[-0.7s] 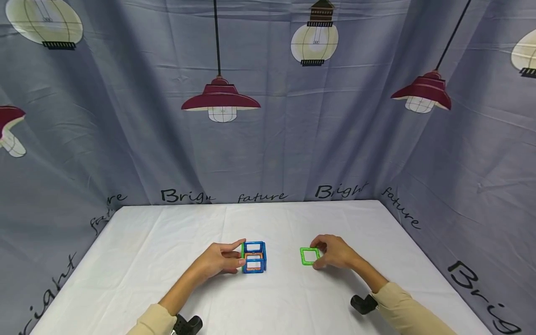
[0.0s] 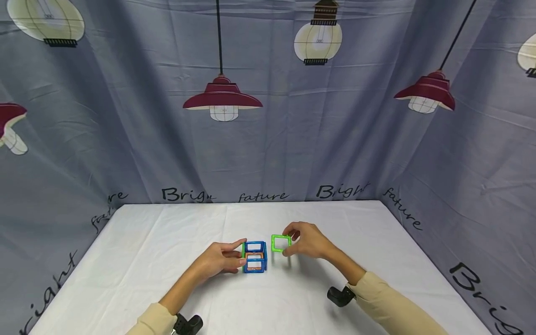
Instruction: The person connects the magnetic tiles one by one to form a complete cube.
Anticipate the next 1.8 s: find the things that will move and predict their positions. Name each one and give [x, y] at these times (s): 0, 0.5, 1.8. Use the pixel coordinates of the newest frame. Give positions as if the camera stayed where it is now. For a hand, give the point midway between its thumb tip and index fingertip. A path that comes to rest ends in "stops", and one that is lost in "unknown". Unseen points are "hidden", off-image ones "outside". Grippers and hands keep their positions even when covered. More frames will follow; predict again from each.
green square magnetic tile: [281, 243] [262, 247] [254, 249]
right hand: [290, 246] [270, 249] [262, 251]

